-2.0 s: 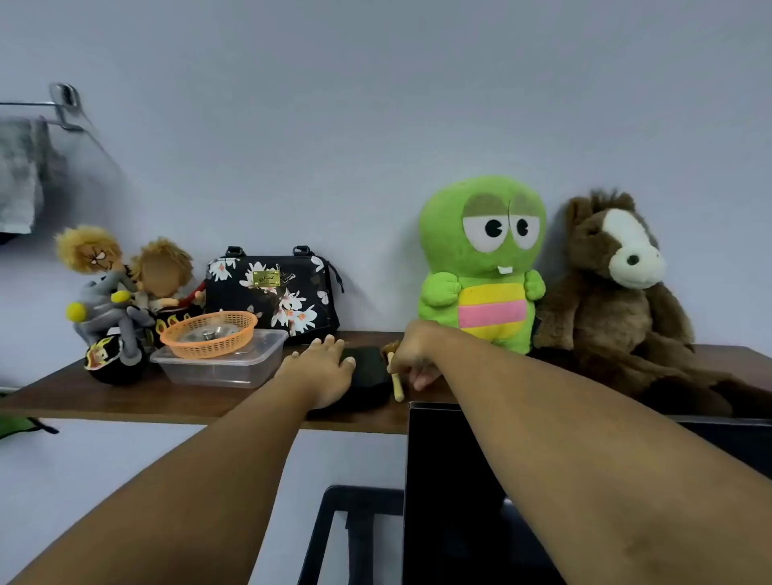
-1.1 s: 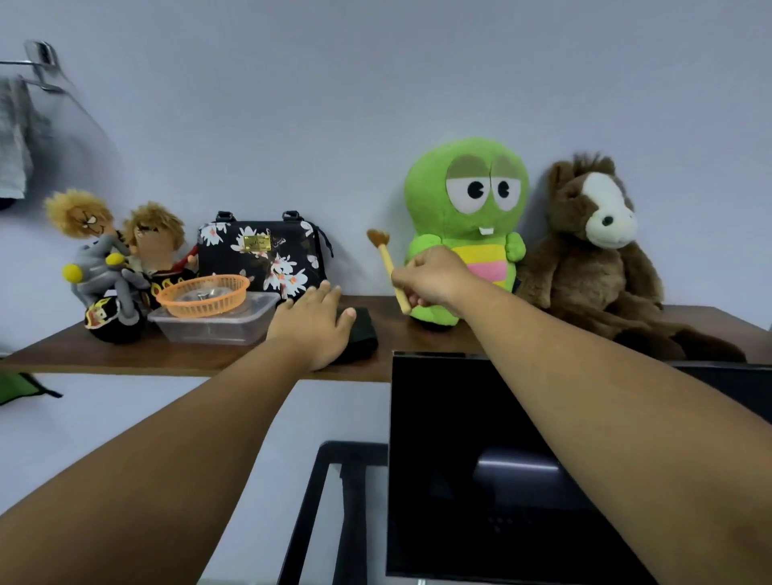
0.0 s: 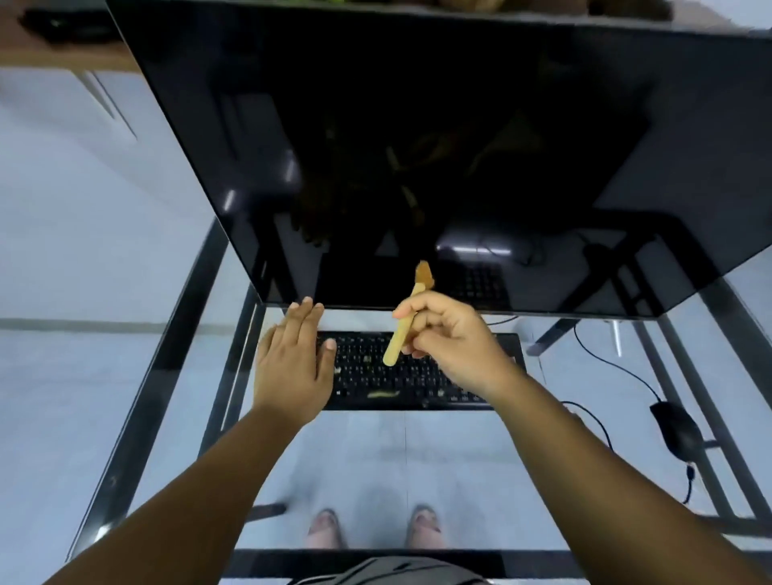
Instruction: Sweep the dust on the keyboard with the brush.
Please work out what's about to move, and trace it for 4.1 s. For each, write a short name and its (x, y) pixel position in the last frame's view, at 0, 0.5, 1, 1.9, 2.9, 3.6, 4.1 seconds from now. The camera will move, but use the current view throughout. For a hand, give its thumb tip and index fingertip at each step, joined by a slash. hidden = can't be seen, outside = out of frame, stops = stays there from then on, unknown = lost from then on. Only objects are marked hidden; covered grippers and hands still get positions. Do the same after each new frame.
small wooden-handled brush: (409, 314) (374, 335) (335, 336) (390, 348) (449, 343) (478, 346) (510, 345)
left hand: (328, 339)/(319, 305) (343, 403)/(302, 341) (332, 405)/(301, 347) (334, 411)/(298, 340) (367, 406)/(341, 324) (405, 395)/(367, 320) (435, 409)/(410, 328)
right hand: (417, 336)/(397, 321) (381, 333)/(374, 335) (342, 342)/(336, 333) (399, 353)/(394, 343) (449, 348)/(454, 340) (487, 348)/(484, 346) (521, 350)/(520, 347)

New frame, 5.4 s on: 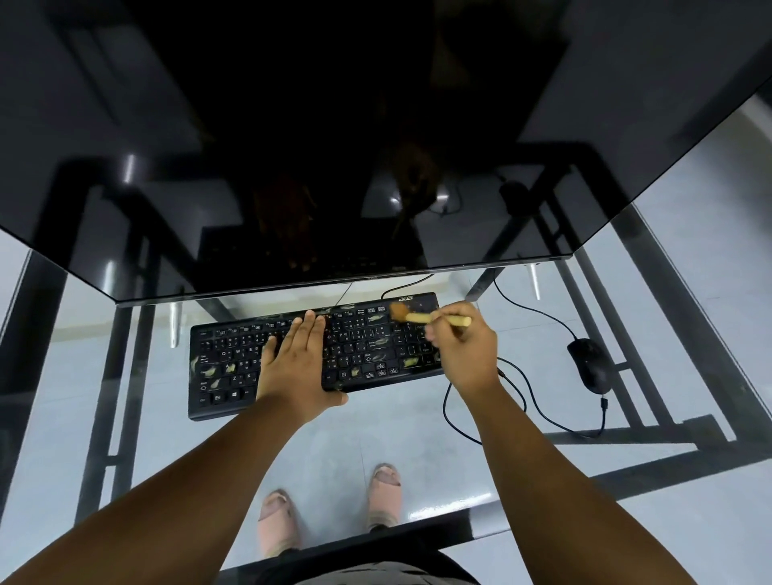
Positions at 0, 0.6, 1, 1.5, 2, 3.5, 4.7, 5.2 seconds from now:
small wooden-handled brush: (429, 317) (375, 315) (269, 335) (267, 338) (298, 342) (420, 331) (464, 347) (440, 345)
left hand: (349, 388)/(315, 311) (269, 400)/(222, 322) (250, 411)/(198, 333) (211, 421)/(162, 344) (212, 419)/(166, 343) (330, 389)/(295, 325) (349, 384)/(319, 323) (332, 391)/(296, 324)
right hand: (440, 319)/(438, 319) (380, 323)/(378, 317) (273, 333)/(275, 337) (275, 337)/(271, 343) (302, 343)/(296, 344) (425, 336)/(423, 332) (471, 352)/(467, 348) (454, 346)/(446, 343)

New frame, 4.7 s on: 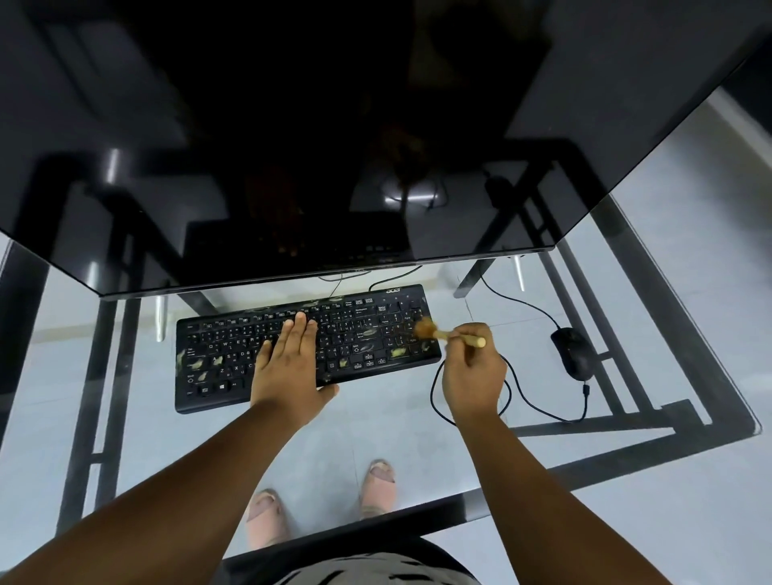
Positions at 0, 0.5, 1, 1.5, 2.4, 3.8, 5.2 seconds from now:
small wooden-handled brush: (450, 335) (426, 333) (299, 341) (231, 347) (192, 362) (286, 392) (412, 381)
left hand: (337, 375)/(307, 315) (321, 382)/(283, 315) (253, 404)/(197, 330) (204, 439)/(155, 356) (200, 440)/(140, 362) (207, 424)/(178, 365) (291, 402)/(259, 346)
right hand: (457, 340)/(453, 336) (440, 334)/(433, 332) (314, 346)/(309, 339) (239, 350)/(238, 354) (204, 364)/(201, 364) (298, 397)/(293, 394) (418, 386)/(416, 383)

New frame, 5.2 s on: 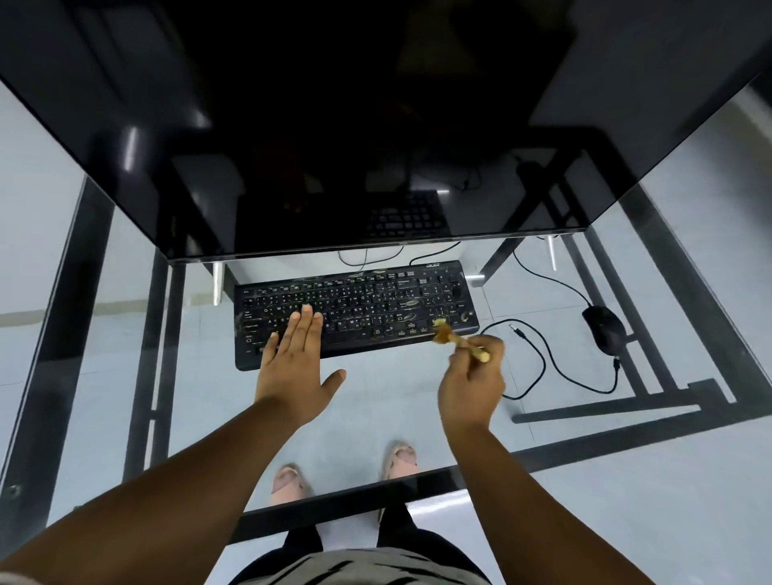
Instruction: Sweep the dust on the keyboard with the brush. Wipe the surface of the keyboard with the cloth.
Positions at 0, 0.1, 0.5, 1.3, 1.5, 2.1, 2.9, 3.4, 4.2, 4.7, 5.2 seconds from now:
small wooden-handled brush: (461, 343) (472, 336) (491, 324) (443, 303) (475, 302) (515, 313) (475, 278) (339, 377) stops
left hand: (342, 363)/(312, 310) (344, 360)/(314, 308) (362, 352)/(330, 299) (380, 346)/(339, 293) (388, 343)/(349, 291) (401, 341)/(366, 290) (357, 329)/(332, 294) (262, 347)/(247, 314) (217, 304)/(198, 266) outside outside
right hand: (465, 348)/(466, 344) (481, 340)/(482, 338) (499, 329)/(500, 326) (454, 305)/(454, 301) (485, 307)/(485, 302) (528, 317)/(525, 313) (481, 297)/(485, 296) (370, 375)/(356, 367) (318, 304)/(316, 271) (24, 32)/outside outside

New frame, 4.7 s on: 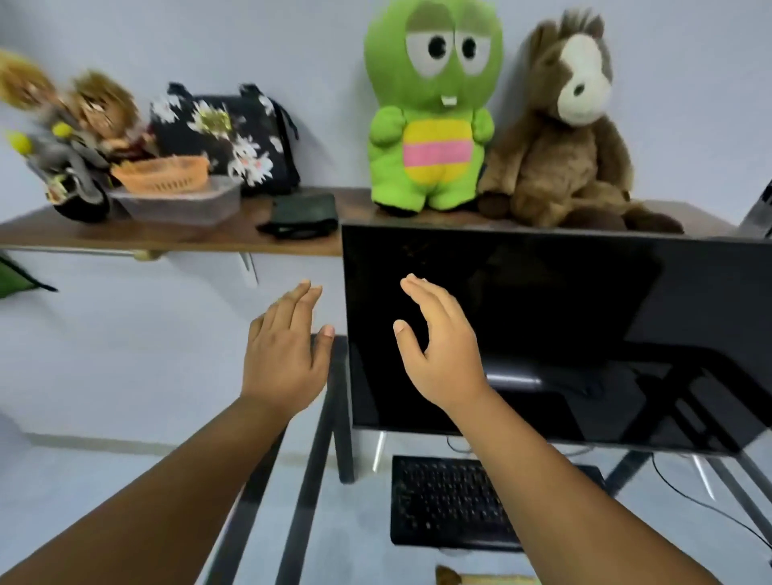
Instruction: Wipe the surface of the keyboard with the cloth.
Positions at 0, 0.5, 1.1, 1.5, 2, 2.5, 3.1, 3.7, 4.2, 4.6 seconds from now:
dark green folded cloth: (302, 215) (302, 215) (300, 214) (301, 211) (339, 126) (455, 207) (493, 438) (453, 471) (433, 459) (425, 455)
left hand: (325, 326)/(317, 292) (240, 209)/(228, 174) (246, 203)/(228, 167) (245, 201)/(229, 164) (269, 167)/(253, 126) (378, 301)/(366, 256) (405, 467)/(389, 433) (397, 501)/(389, 454) (397, 513)/(390, 457) (395, 518)/(381, 458)
right hand: (403, 317)/(407, 281) (316, 166)/(327, 138) (300, 217)/(323, 211) (303, 203)/(316, 199) (348, 116)/(361, 102) (466, 207)/(478, 216) (497, 443)/(499, 413) (445, 498)/(449, 466) (440, 489)/(430, 458) (435, 479)/(420, 449)

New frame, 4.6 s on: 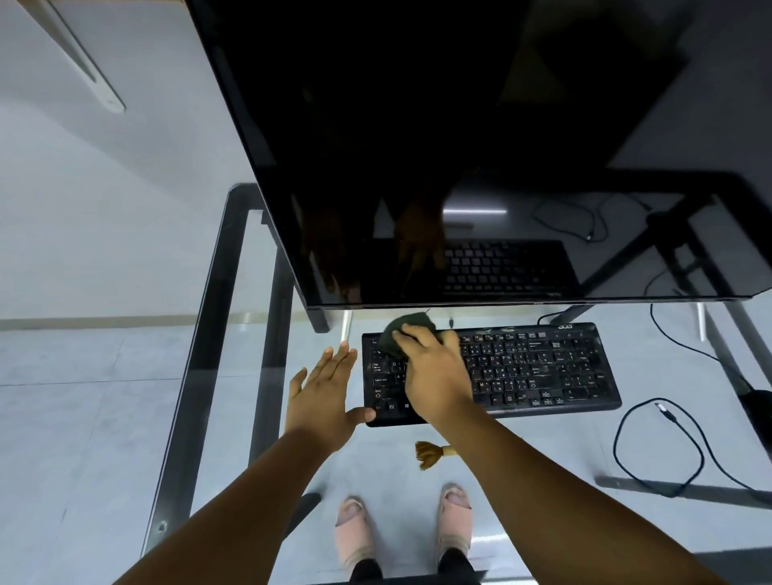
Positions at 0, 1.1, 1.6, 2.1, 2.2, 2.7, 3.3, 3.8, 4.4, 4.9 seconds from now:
dark green folded cloth: (403, 335) (376, 365) (396, 353) (388, 380) (388, 372) (383, 365) (390, 406) (383, 411) (422, 415) (439, 417)
left hand: (371, 402)/(349, 342) (369, 423)/(359, 330) (368, 424)/(359, 330) (368, 423)/(359, 330) (366, 424)/(359, 330) (362, 424)/(359, 331) (361, 427)/(357, 331) (362, 429)/(358, 331) (389, 428)/(363, 336) (391, 430)/(376, 326)
right hand: (415, 361)/(396, 329) (401, 392)/(362, 369) (419, 379)/(391, 346) (417, 399)/(374, 385) (420, 394)/(377, 376) (412, 396)/(369, 372) (422, 422)/(377, 421) (413, 440)/(373, 433) (450, 429)/(414, 426) (456, 433)/(429, 430)

